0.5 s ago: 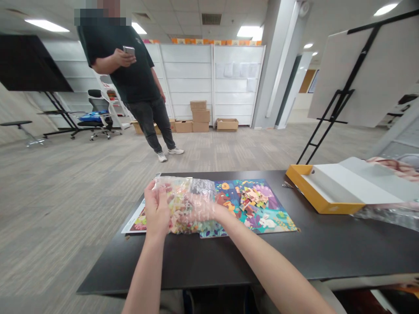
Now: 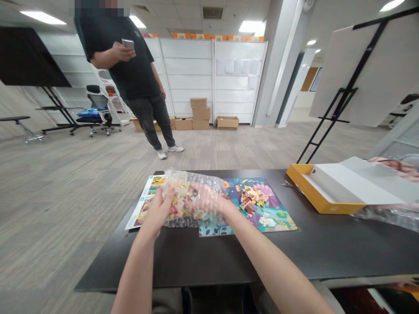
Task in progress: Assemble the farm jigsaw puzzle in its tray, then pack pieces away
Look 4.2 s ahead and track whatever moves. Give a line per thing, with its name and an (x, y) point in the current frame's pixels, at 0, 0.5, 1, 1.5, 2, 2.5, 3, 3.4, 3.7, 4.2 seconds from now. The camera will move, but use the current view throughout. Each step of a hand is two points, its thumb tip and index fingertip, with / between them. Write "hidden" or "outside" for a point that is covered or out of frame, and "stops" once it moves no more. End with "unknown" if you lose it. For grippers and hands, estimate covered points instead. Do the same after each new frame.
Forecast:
clear plastic bag: (191, 198) (181, 204) (165, 206) (169, 205) (194, 182) (245, 161) outside (360, 170) (340, 169) (345, 175)
pile of green and yellow puzzle pieces: (193, 205) (204, 201) (222, 202) (223, 206) (224, 207) (241, 206) stops
left hand: (173, 187)/(174, 186) (167, 189)/(171, 193) (148, 193)/(150, 192) (143, 193)/(151, 189) (166, 186)/(175, 181) (228, 199)/(219, 181) (240, 214)/(232, 195) (240, 216)/(232, 195) (241, 218)/(233, 195) (245, 221)/(236, 198)

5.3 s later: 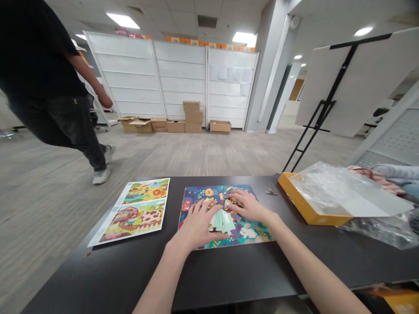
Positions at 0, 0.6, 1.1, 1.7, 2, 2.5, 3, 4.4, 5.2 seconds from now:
pile of red and yellow puzzle pieces: (237, 203) (253, 212) (274, 220) (270, 240) stops
pile of green and yellow puzzle pieces: (220, 220) (210, 223) (209, 219) (206, 216) (206, 217) (202, 217) (206, 216) stops
left hand: (226, 237)/(224, 208) (211, 237)/(213, 213) (213, 230)/(207, 210) (214, 228)/(204, 207) (210, 228)/(205, 205) (195, 234)/(195, 212) (211, 221)/(210, 201) (206, 219)/(203, 210) (212, 227)/(208, 207)
right hand: (228, 206)/(225, 199) (245, 218)/(248, 209) (246, 208)/(249, 200) (251, 221)/(254, 217) (251, 220)/(257, 216) (244, 208)/(249, 208) (229, 207)/(232, 210) (248, 192)/(248, 192) (248, 186)/(248, 181)

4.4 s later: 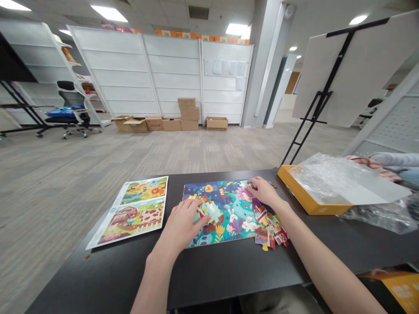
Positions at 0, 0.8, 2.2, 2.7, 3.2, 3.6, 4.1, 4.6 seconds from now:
pale green edge puzzle piece: hidden hidden (233, 196) (230, 200) (230, 202) (223, 194) (222, 185) (224, 184)
left hand: (207, 215)/(203, 206) (213, 223)/(208, 203) (215, 230)/(217, 209) (217, 236)/(218, 211) (217, 235)/(217, 211) (218, 235)/(215, 213) (218, 234)/(214, 211) (218, 217)/(210, 199)
right hand: (248, 186)/(247, 186) (247, 180)/(248, 175) (234, 194)/(232, 194) (234, 198)/(228, 195) (236, 206)/(231, 196) (229, 197)/(227, 193) (227, 187)/(225, 184) (220, 207)/(218, 203)

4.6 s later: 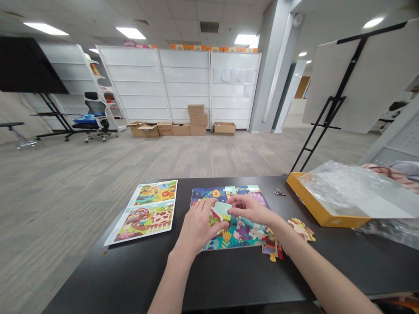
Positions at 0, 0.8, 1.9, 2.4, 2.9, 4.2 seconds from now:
pale green edge puzzle piece: (222, 209) (211, 196) (217, 191) (219, 191) (219, 191) (213, 190)
left hand: (225, 223)/(217, 204) (207, 203)/(208, 190) (216, 195)/(216, 192) (216, 195)/(216, 192) (216, 195)/(216, 192) (209, 194)/(210, 190)
right hand: (227, 213)/(226, 209) (234, 201)/(231, 199) (232, 192)/(228, 190) (231, 193)/(227, 190) (228, 194)/(224, 189) (227, 196)/(224, 193)

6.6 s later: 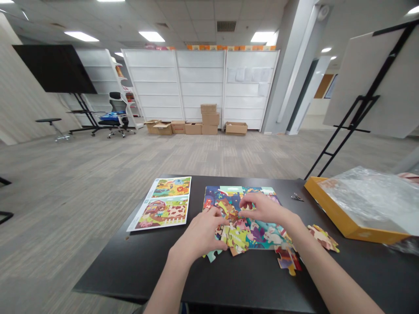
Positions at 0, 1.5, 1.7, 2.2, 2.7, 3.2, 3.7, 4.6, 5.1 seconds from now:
small metal clippers: (297, 197) (297, 197) (297, 197) (297, 197) (297, 197) (297, 197) (297, 197) (304, 191) hidden
pile of red and yellow puzzle pieces: (302, 248) (302, 248) (302, 248) (302, 248) (302, 248) (310, 249) (323, 252) (322, 243) (322, 243)
yellow fence puzzle piece: hidden (229, 211) (229, 211) (273, 207) (274, 209) (277, 212) stops
left hand: (227, 246)/(231, 227) (219, 210)/(221, 208) (220, 211)/(222, 209) (229, 210)/(232, 210) (231, 212)/(233, 212) (245, 223)/(242, 217) (242, 235)/(240, 222) (240, 222)/(237, 218) (239, 222)/(237, 218)
right hand: (240, 213)/(242, 212) (232, 203)/(230, 200) (231, 203)/(230, 202) (273, 198)/(270, 200) (276, 200)/(274, 201) (272, 243)/(267, 230) (296, 236)/(290, 231) (304, 192)/(304, 192) (401, 220)/(399, 217)

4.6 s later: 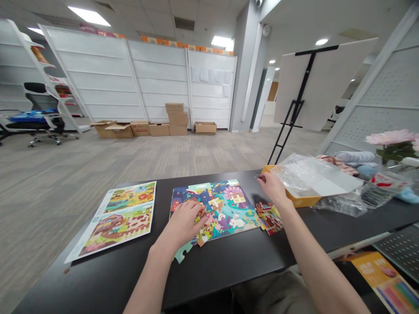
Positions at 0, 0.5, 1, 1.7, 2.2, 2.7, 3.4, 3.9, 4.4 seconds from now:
pile of red and yellow puzzle pieces: (270, 217) (270, 217) (270, 217) (271, 214) (280, 212) (288, 213) stops
pile of green and yellow puzzle pieces: (200, 227) (197, 225) (197, 227) (196, 226) (194, 229) (195, 227) (182, 225) stops
yellow fence puzzle piece: (238, 199) (238, 199) (238, 199) (238, 199) (238, 199) (236, 198) (249, 213) stops
left hand: (207, 216)/(205, 213) (207, 216)/(205, 213) (207, 219)/(205, 215) (210, 229)/(206, 216) (204, 231)/(201, 217) (205, 224)/(200, 213) (224, 217)/(224, 207) (226, 218)/(229, 211) (230, 224)/(233, 213)
right hand: (260, 179)/(261, 178) (317, 188)/(316, 186) (292, 194)/(291, 193) (256, 217)/(251, 210) (267, 205)/(265, 206) (232, 200)/(231, 195) (246, 216)/(240, 208) (250, 218)/(245, 208) (254, 219)/(247, 211)

